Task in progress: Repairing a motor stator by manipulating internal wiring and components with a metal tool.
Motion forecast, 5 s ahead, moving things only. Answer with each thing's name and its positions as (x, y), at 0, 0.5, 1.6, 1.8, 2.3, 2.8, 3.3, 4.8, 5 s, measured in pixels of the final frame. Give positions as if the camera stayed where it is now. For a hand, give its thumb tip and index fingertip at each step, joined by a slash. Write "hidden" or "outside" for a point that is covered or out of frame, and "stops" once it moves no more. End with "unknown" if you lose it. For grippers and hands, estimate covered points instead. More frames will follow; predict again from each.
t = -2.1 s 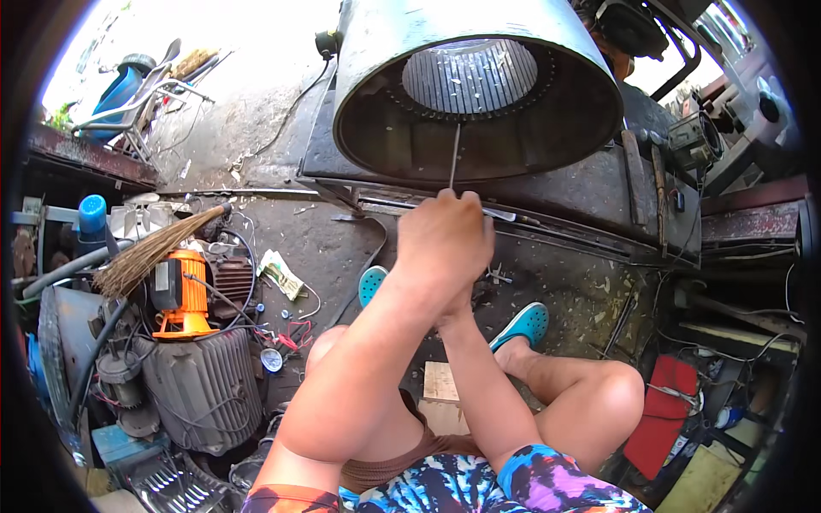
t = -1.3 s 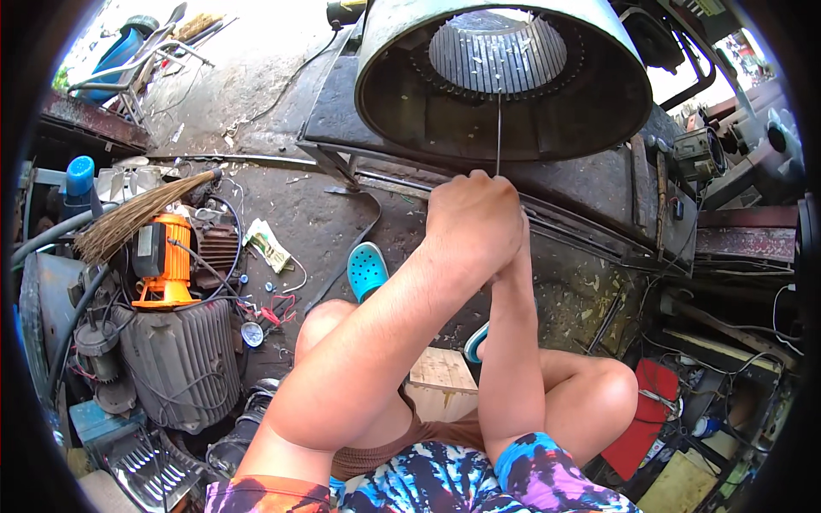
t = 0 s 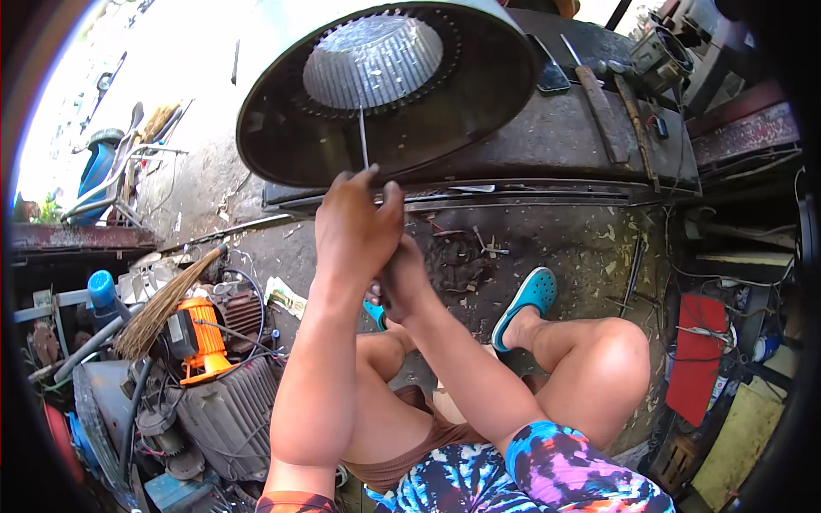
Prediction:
long thin metal file with dark handle: (367, 164) (370, 170) (358, 170) (353, 160) (346, 168) (349, 161) stops
left hand: (386, 193)/(372, 179) (395, 196)/(384, 193) (380, 194)/(367, 195) (375, 188)/(362, 182) (369, 195)/(351, 182) (368, 189)/(352, 174) (360, 187)/(350, 177) (369, 181)/(350, 171) (368, 183)/(350, 173)
right hand: (369, 230)/(354, 240) (380, 229)/(365, 241) (379, 232)/(367, 254) (371, 216)/(351, 234) (361, 202)/(340, 214) (362, 180)/(343, 203) (355, 192)/(345, 216) (341, 208)/(336, 215) (335, 214)/(340, 216)

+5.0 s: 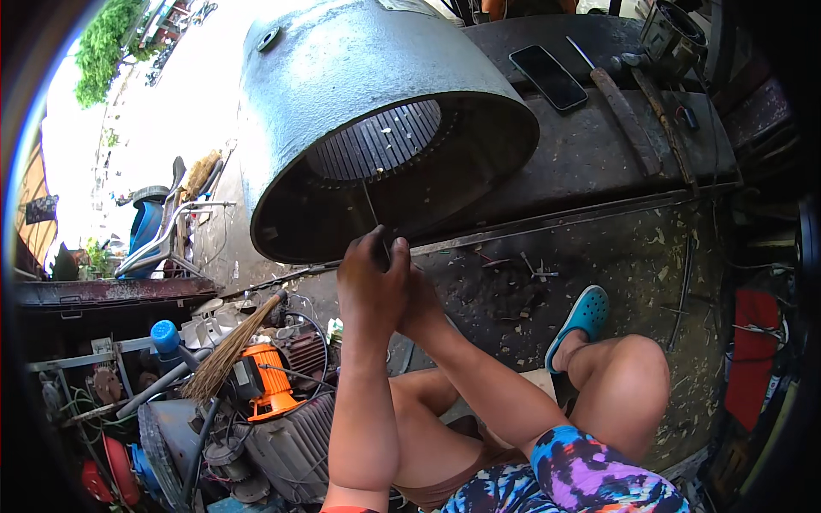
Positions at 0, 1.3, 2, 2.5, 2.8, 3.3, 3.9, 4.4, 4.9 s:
long thin metal file with dark handle: (377, 224) (371, 227) (379, 221) (392, 226) (451, 219) (498, 192) (478, 203) (492, 203) (512, 183)
left hand: (399, 247)/(382, 236) (395, 249)/(378, 240) (403, 244)/(385, 238) (415, 255)/(399, 260) (486, 243)/(469, 239) (485, 242)/(471, 235) (504, 249)/(490, 236) (524, 257)/(512, 242) (524, 260)/(509, 240)
right hand: (376, 275)/(381, 274) (383, 250)/(367, 273) (390, 259)/(381, 269) (421, 291)/(416, 282) (505, 295)/(506, 272) (557, 252)/(544, 218) (525, 257)/(516, 220) (548, 248)/(540, 207) (573, 246)/(560, 195)

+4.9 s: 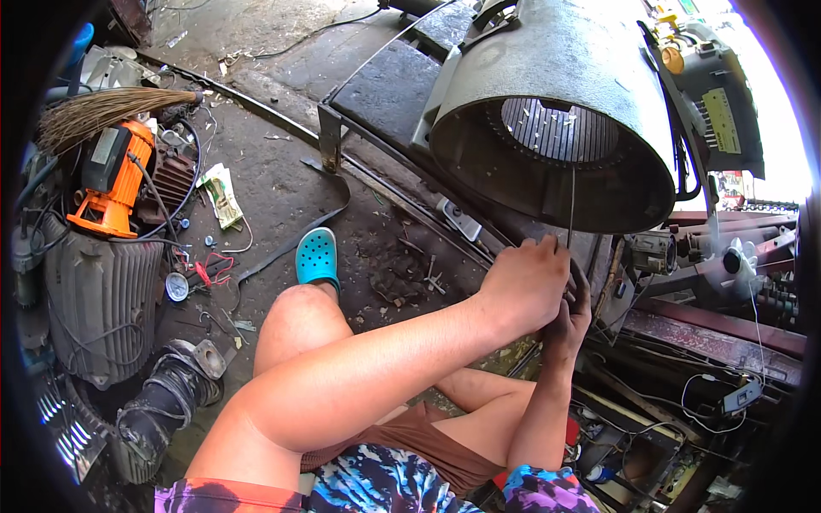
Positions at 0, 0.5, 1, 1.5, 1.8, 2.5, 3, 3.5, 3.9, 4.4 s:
long thin metal file with dark handle: (570, 233) (575, 238) (571, 230) (572, 239) (583, 244) (579, 231) (569, 224) (550, 220) (545, 239) hidden
left hand: (548, 281)/(549, 262) (557, 272)/(548, 271) (564, 264)/(553, 273) (560, 270)/(554, 270) (574, 272)/(567, 262) (576, 270)/(571, 261) (546, 258)/(556, 228) (616, 1)/outside (607, 18)/outside (612, 19)/outside
right hand: (556, 294)/(571, 262) (560, 301)/(573, 268) (556, 297)/(564, 269) (563, 297)/(570, 268) (576, 297)/(578, 270) (579, 281)/(573, 262) (560, 252)/(556, 236) (540, 246)/(542, 232) (532, 249)/(537, 233) (547, 264)/(550, 248)

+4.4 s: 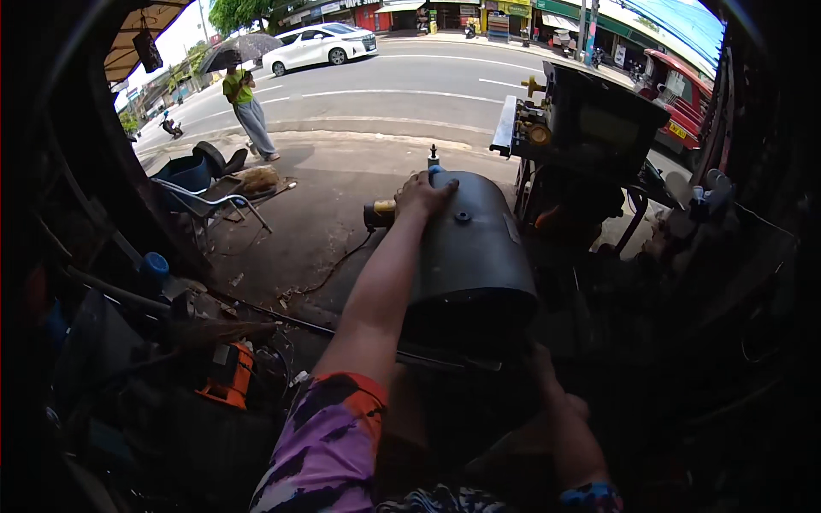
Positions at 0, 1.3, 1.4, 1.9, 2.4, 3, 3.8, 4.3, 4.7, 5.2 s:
long thin metal file with dark handle: hidden (521, 309) (520, 309) (512, 306) (514, 306) (511, 315) (520, 328) (519, 328) (517, 316) (513, 308)
left hand: (454, 182)/(425, 176) (520, 318)/(523, 322) (520, 320)/(521, 326) (515, 316)/(515, 323) (515, 317)/(515, 324) (515, 325)/(514, 333) (521, 340)/(519, 348) (519, 339)/(521, 347) (515, 326)/(520, 335) (513, 316)/(522, 325)
right hand: (515, 355)/(518, 344) (533, 335)/(532, 337) (537, 334)/(529, 344) (528, 326)/(522, 343) (531, 331)/(527, 346) (527, 342)/(521, 345) (538, 360)/(530, 360) (537, 360)/(530, 361) (533, 349)/(528, 347) (523, 334)/(521, 326)

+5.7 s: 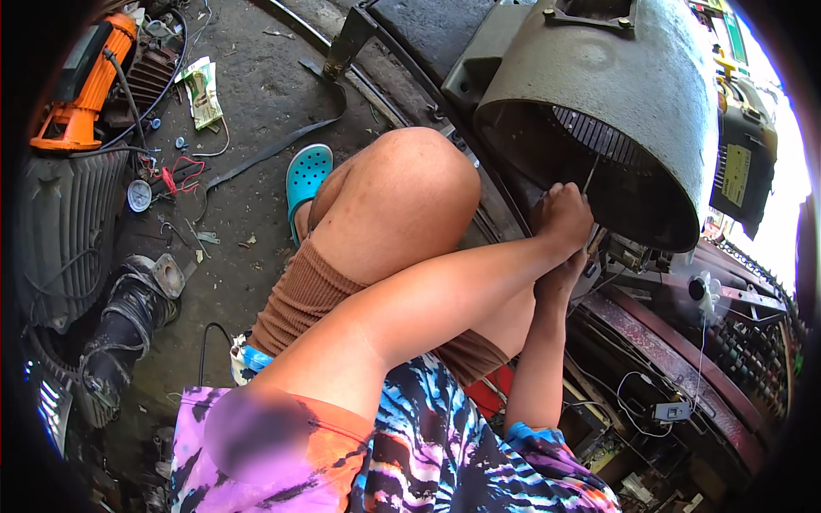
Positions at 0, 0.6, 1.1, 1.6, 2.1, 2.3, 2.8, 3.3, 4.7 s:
long thin metal file with dark handle: (585, 190) (587, 188) (590, 184) (590, 183) (587, 180) (585, 193) (583, 187) (533, 249) (551, 209)
right hand: (560, 231)/(562, 217) (559, 228)/(563, 214) (559, 229)/(567, 215) (575, 212)/(564, 199) (570, 211)/(564, 197) (553, 221)/(560, 208) (549, 202)/(562, 195) (518, 271)/(511, 275) (533, 247)/(522, 238)

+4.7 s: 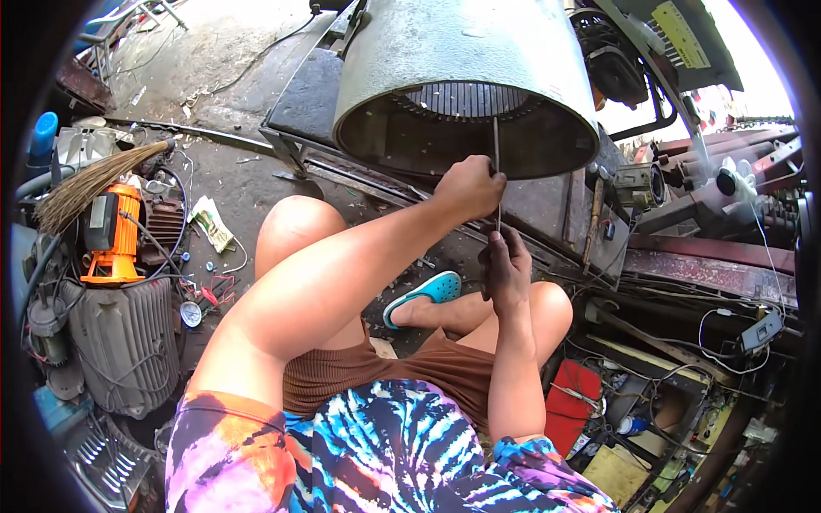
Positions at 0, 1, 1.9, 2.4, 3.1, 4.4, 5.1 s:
long thin metal file with dark handle: (498, 192) (495, 206) (499, 112) (492, 102) (483, 98) (487, 209) (483, 131)
left hand: (498, 178)/(484, 186) (473, 93)/(469, 86) (499, 118)/(491, 133) (497, 124)/(482, 141) (491, 141)/(471, 147) (479, 184)/(474, 182) (487, 182)/(476, 183)
right hand: (497, 235)/(485, 233) (494, 264)/(496, 241) (503, 164)/(487, 145) (484, 165)/(476, 160) (463, 138)/(474, 137) (481, 243)/(487, 217) (476, 200)/(476, 190)

